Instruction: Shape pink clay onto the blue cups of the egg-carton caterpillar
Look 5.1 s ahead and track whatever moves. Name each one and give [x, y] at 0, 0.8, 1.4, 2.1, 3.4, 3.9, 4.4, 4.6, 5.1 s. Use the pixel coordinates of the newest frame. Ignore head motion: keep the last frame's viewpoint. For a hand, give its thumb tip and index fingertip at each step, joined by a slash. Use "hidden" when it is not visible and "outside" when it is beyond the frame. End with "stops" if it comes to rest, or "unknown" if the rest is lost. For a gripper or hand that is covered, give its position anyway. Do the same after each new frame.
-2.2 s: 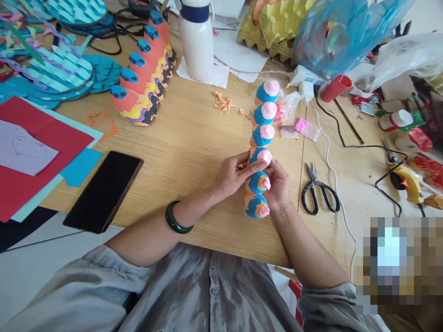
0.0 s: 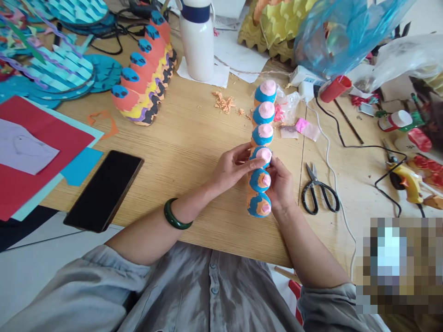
blue and pink egg-carton caterpillar: [262, 145] [262, 144] [268, 144] [284, 136] [282, 134] [291, 132] [284, 135] stops
left hand: [269, 160]/[265, 149] [260, 144]/[264, 154] [257, 139]/[260, 140] [274, 177]/[266, 150] [266, 164]/[267, 163] [274, 162]/[272, 160] [269, 167]/[262, 149] [270, 161]/[268, 148] [271, 171]/[267, 147]
right hand: [269, 148]/[263, 158] [270, 149]/[266, 160] [276, 148]/[269, 157] [291, 145]/[278, 153] [278, 147]/[276, 145] [285, 147]/[279, 150] [279, 150]/[273, 151] [282, 149]/[276, 150] [278, 150]/[272, 152]

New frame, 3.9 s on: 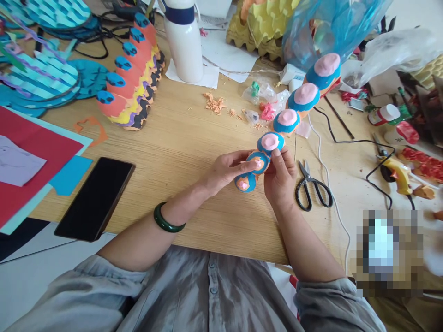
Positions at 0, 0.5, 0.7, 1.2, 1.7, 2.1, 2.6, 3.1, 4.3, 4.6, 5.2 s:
blue and pink egg-carton caterpillar: [280, 132] [273, 135] [278, 133] [275, 134] [275, 135] [274, 134] [266, 136] [262, 132] [253, 138] stops
left hand: [264, 162]/[263, 159] [260, 167]/[254, 149] [260, 162]/[259, 147] [262, 171]/[258, 147] [258, 160]/[259, 150] [255, 152]/[258, 153] [258, 154]/[260, 150] [259, 163]/[251, 149] [260, 170]/[255, 158] stops
right hand: [274, 147]/[270, 150] [268, 150]/[263, 150] [271, 149]/[266, 150] [267, 150]/[263, 152] [265, 152]/[261, 151] [267, 152]/[262, 154] [267, 147]/[261, 151] [267, 145]/[255, 145] [260, 148]/[252, 158] [257, 149]/[249, 154] [255, 149]/[248, 155]

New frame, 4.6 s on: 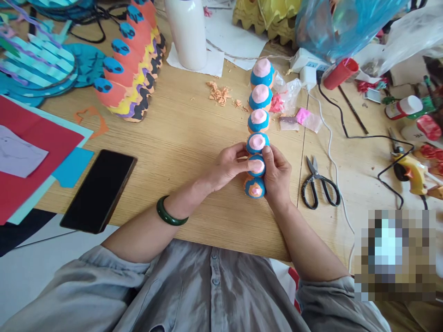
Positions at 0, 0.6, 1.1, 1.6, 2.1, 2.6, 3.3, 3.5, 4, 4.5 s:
left hand: [266, 164]/[261, 150] [266, 164]/[261, 150] [269, 171]/[258, 152] [267, 156]/[260, 152] [267, 164]/[260, 150] [268, 168]/[258, 152] [271, 174]/[260, 151] [267, 157]/[259, 154] [268, 165]/[257, 153] [269, 170]/[259, 152]

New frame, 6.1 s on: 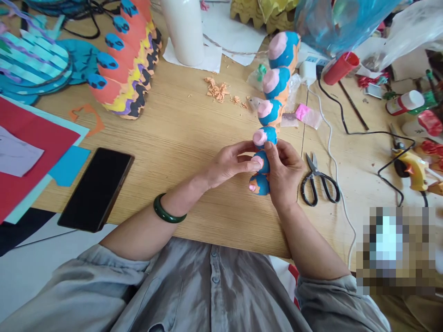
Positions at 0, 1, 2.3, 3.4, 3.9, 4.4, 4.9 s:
blue and pink egg-carton caterpillar: [268, 125] [267, 125] [256, 130] [246, 134] [250, 132] [252, 131] [258, 127]
left hand: [263, 165]/[265, 149] [266, 166]/[265, 150] [259, 159]/[255, 157] [262, 161]/[260, 164] [264, 160]/[264, 162] [266, 167]/[268, 160] [264, 178]/[268, 162]
right hand: [264, 141]/[262, 143] [262, 140]/[261, 144] [257, 144]/[256, 145] [258, 142]/[256, 155] [265, 139]/[261, 152] [268, 139]/[263, 151] [270, 140]/[265, 149]

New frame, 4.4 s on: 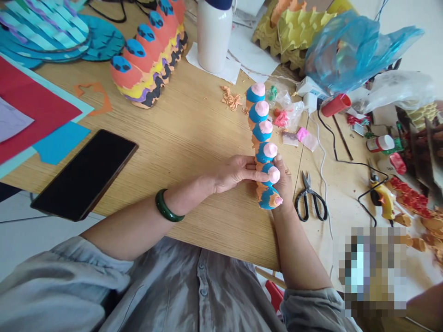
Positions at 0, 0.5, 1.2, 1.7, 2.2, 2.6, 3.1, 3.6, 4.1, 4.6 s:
blue and pink egg-carton caterpillar: [264, 143] [272, 141] [280, 139] [279, 139] [280, 138] [273, 142] [266, 142] [272, 142] [269, 143] [266, 143]
left hand: [276, 177]/[274, 172] [274, 188]/[276, 174] [280, 181]/[278, 165] [283, 181]/[275, 164] [282, 178]/[279, 164] [275, 169]/[273, 163] [278, 169]/[270, 167] [278, 162]/[270, 166] [275, 172]/[270, 167] [277, 172]/[268, 167]
right hand: [276, 153]/[268, 163] [281, 154]/[272, 162] [285, 154]/[277, 155] [282, 154]/[278, 156] [284, 153]/[275, 156] [276, 154]/[270, 155] [276, 151]/[265, 161] [281, 151]/[270, 161] [275, 153]/[267, 159] [274, 151]/[266, 161]

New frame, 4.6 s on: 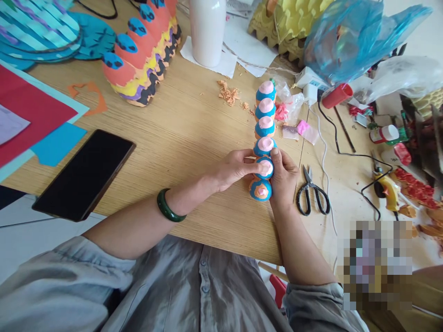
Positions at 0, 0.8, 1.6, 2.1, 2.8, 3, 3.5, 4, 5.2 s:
blue and pink egg-carton caterpillar: [265, 137] [272, 134] [276, 134] [273, 135] [270, 137] [271, 135] [270, 135] [276, 135] [273, 133]
left hand: [276, 166]/[268, 162] [279, 176]/[271, 158] [279, 161]/[270, 161] [276, 166]/[268, 162] [278, 160]/[268, 161] [274, 161]/[271, 158] [278, 172]/[269, 159] [280, 179]/[268, 159] [280, 178]/[269, 159]
right hand: [273, 146]/[265, 156] [283, 145]/[271, 159] [282, 146]/[273, 152] [275, 149]/[270, 150] [274, 147]/[267, 153] [280, 145]/[269, 155] [282, 144]/[269, 159] [279, 148]/[271, 152] [286, 144]/[273, 160]

